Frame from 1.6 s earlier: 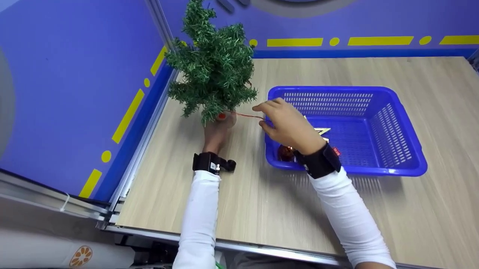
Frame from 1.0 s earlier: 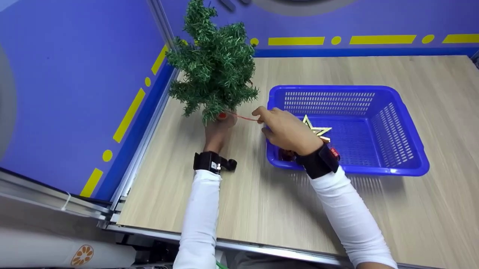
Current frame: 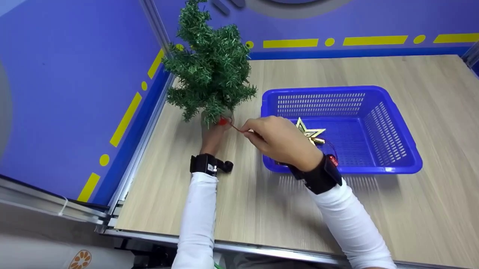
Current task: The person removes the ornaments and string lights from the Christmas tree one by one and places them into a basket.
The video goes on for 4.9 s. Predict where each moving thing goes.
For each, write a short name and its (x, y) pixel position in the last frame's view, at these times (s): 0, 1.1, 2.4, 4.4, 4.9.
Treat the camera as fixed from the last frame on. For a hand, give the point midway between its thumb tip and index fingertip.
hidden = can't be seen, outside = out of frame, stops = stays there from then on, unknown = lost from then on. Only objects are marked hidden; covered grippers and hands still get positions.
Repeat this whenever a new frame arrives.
red string lights: (242, 131) (243, 134) (257, 124) (255, 128) (254, 130)
left hand: (226, 117) (224, 115) (227, 119) (228, 120) (216, 115)
right hand: (246, 136) (248, 141) (265, 132) (265, 137) (262, 135)

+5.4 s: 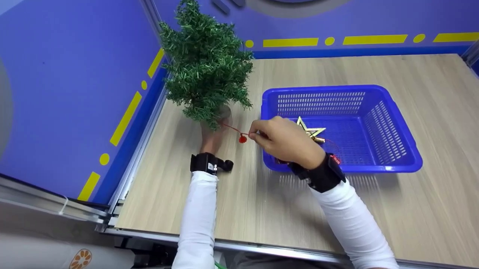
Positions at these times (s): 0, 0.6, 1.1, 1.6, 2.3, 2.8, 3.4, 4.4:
small green Christmas tree: (207, 66) (207, 64) (209, 63) (211, 63) (210, 64) (210, 64) (215, 63) (218, 62)
red string lights: (247, 135) (242, 148) (243, 142) (239, 136) (243, 131) (241, 129) (223, 143) (206, 132)
left hand: (228, 118) (226, 111) (223, 111) (220, 115) stops
right hand: (253, 140) (256, 155) (257, 153) (249, 152) (256, 144) (247, 133) (230, 150) (209, 141)

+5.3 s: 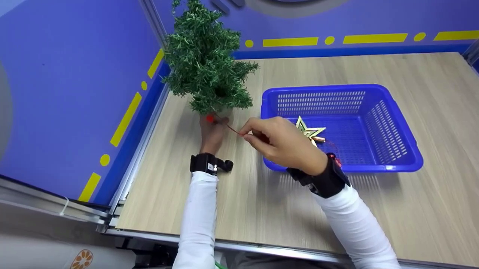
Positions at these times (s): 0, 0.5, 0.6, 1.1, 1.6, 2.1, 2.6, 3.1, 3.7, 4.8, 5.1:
red string lights: (239, 134) (248, 124) (251, 121) (243, 127) (241, 127) (236, 127) (235, 134) (226, 136) (217, 135) (224, 138) (226, 134)
right hand: (245, 140) (256, 133) (257, 132) (250, 132) (247, 137) (242, 134) (242, 138) (235, 145) (224, 150) (230, 146) (233, 142)

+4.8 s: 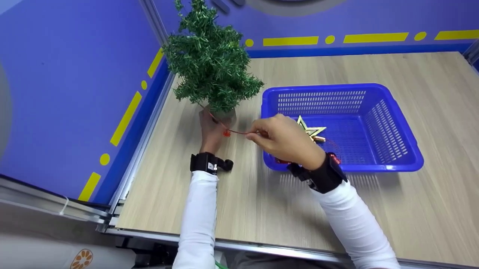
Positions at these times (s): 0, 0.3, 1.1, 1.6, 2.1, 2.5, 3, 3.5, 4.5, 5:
red string lights: (242, 133) (245, 128) (235, 131) (238, 130) (235, 123) (238, 120) (218, 141) (234, 128) (240, 128) (229, 137)
left hand: (227, 115) (226, 116) (228, 116) (228, 115) (220, 111) (225, 116) (226, 114) (225, 115) (188, 100) (193, 104)
right hand: (250, 140) (253, 135) (241, 144) (248, 138) (241, 133) (244, 130) (229, 150) (251, 137) (246, 136) (236, 149)

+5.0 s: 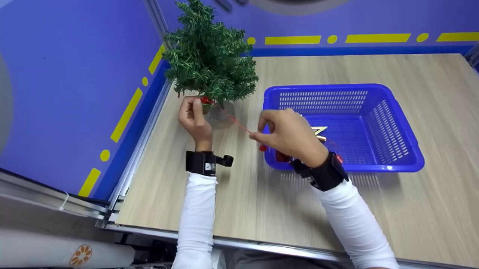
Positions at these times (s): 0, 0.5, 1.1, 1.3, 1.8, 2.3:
red string lights: (246, 130) (262, 121) (269, 100) (273, 99) (304, 91) (319, 90)
left hand: (202, 103) (196, 109) (181, 95) stops
right hand: (258, 139) (272, 133) (277, 109) (282, 106) (313, 88) (332, 79)

